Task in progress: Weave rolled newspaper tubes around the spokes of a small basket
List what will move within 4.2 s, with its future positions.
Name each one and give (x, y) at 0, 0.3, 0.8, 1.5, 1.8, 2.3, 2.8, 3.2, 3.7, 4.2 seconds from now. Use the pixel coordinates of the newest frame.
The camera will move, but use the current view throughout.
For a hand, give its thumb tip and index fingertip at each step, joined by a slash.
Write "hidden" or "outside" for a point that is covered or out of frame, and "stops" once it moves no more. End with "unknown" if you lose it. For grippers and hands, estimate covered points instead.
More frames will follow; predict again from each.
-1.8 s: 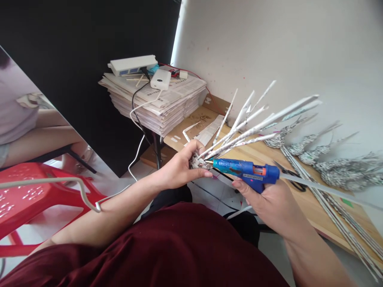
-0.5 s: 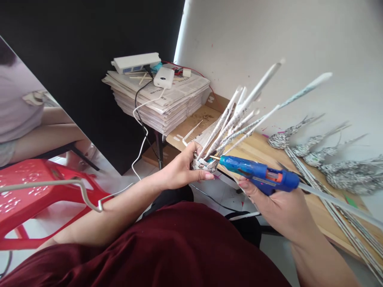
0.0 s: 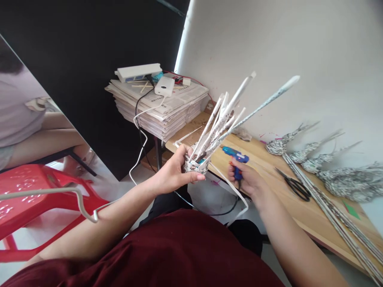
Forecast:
small woven newspaper basket with spokes: (196, 163) (189, 162) (197, 169) (197, 168) (202, 172) (211, 176) (217, 185) (217, 186) (213, 188) (212, 190)
blue hot glue gun: (238, 159) (227, 151) (243, 160) (230, 154) (229, 158) (231, 159) (236, 160) stops
left hand: (205, 177)/(190, 160) (198, 173)/(184, 158) (207, 182)/(193, 165) (206, 180)/(191, 165) (210, 184)/(197, 167) (220, 189)/(206, 170) (225, 199)/(213, 180) (227, 199)/(217, 181) (225, 202)/(215, 184) (225, 208)/(214, 185)
right hand: (228, 157)/(231, 164) (220, 152)/(222, 154) (234, 162)/(237, 163) (225, 155)/(229, 163) (227, 157)/(230, 166) (228, 177)/(225, 171) (227, 187)/(228, 183) (225, 187)/(228, 185) (219, 188)/(221, 182) (215, 189)/(214, 186)

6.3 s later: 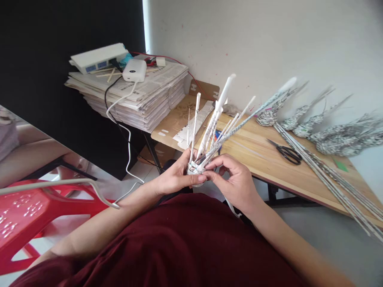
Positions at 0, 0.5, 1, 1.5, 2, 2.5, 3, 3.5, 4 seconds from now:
small woven newspaper basket with spokes: (197, 171) (197, 174) (196, 166) (215, 165) (225, 172) (217, 177) (213, 183) (213, 185) (212, 189)
left hand: (207, 178)/(202, 162) (202, 169)/(203, 159) (203, 166)/(196, 155) (216, 178)/(222, 145) (204, 172)/(206, 169) (218, 169)/(223, 168) (212, 172)/(209, 173) stops
right hand: (203, 171)/(207, 170) (211, 172)/(204, 171) (206, 178)/(205, 176) (209, 175)/(208, 156) (228, 172)/(223, 164) (215, 182)/(212, 172) (211, 183)/(208, 175) (213, 185)/(207, 176) (211, 186)/(206, 183)

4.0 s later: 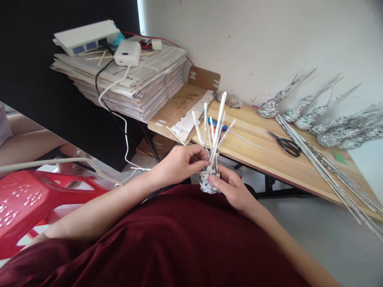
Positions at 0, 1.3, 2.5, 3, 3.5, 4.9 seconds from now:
left hand: (208, 164)/(205, 165) (201, 194)/(200, 182) (199, 172)/(203, 172) (201, 169)/(200, 168) (203, 168)/(209, 147) (195, 174)/(198, 168)
right hand: (208, 176)/(203, 174) (215, 180)/(208, 166) (205, 183)/(198, 174) (204, 183)/(197, 176) (207, 183)/(201, 178) (208, 185)/(203, 177)

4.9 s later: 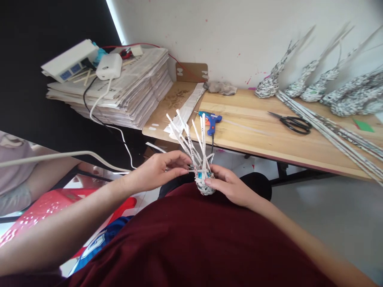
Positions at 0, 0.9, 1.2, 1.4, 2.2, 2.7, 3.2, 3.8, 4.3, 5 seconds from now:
small woven newspaper basket with spokes: (205, 182) (206, 171) (205, 158) (206, 158) (199, 157) (200, 162) (199, 165) (197, 165) (198, 166) (200, 172)
left hand: (188, 172)/(192, 165) (205, 182)/(203, 162) (215, 169)/(206, 148) (213, 166)/(209, 147) (207, 160)/(204, 149) (207, 167)/(203, 156) (205, 172)/(204, 163) (201, 170)/(201, 157) (202, 172)/(204, 148) (207, 177)/(211, 149)
right hand: (204, 180)/(200, 173) (207, 167)/(213, 159) (213, 156)/(213, 154) (214, 161)/(215, 150) (212, 171)/(205, 163) (216, 158)/(216, 159) (213, 152)/(216, 160) (209, 155)/(210, 161) (212, 166)/(199, 163) (202, 169)/(201, 163)

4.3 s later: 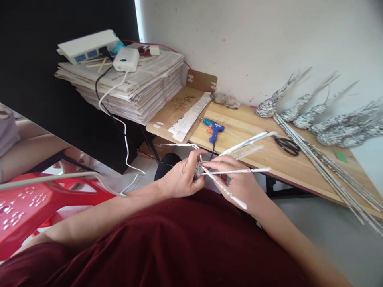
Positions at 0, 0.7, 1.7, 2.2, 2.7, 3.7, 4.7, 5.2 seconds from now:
small woven newspaper basket with spokes: (199, 169) (201, 175) (202, 178) (201, 176) (197, 173) (195, 174) (195, 172) (191, 167)
left hand: (201, 176)/(208, 154) (206, 182)/(214, 155) (203, 183)/(214, 164) (198, 182)/(210, 172) (196, 178)/(202, 173) (195, 179)/(200, 169) (197, 177)/(197, 168) (198, 169)/(196, 162)
right hand: (214, 171)/(202, 166) (203, 172)/(203, 167) (203, 172)/(205, 165) (200, 170)/(206, 167) (204, 168)/(203, 158) (201, 165)/(203, 170) (209, 164)/(208, 169) (224, 159)/(221, 155)

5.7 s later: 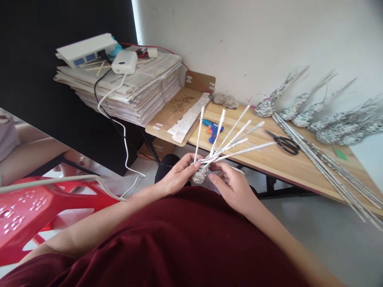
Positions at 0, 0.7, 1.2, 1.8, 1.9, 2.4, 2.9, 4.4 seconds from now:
small woven newspaper basket with spokes: (200, 172) (197, 170) (193, 171) (192, 177) (192, 178) (190, 179) (187, 179) (187, 182)
left hand: (200, 162)/(202, 161) (212, 176)/(205, 167) (201, 168)/(201, 157) (198, 175)/(202, 164) (199, 176)/(203, 165) (196, 177)/(199, 167) (193, 176)/(198, 167) (193, 179)/(200, 171)
right hand: (209, 174)/(207, 166) (206, 165)/(202, 167) (211, 171)/(208, 161) (214, 174)/(211, 156) (211, 174)/(209, 157) (209, 168)/(205, 178) (210, 172)/(208, 173) (207, 163)/(203, 166)

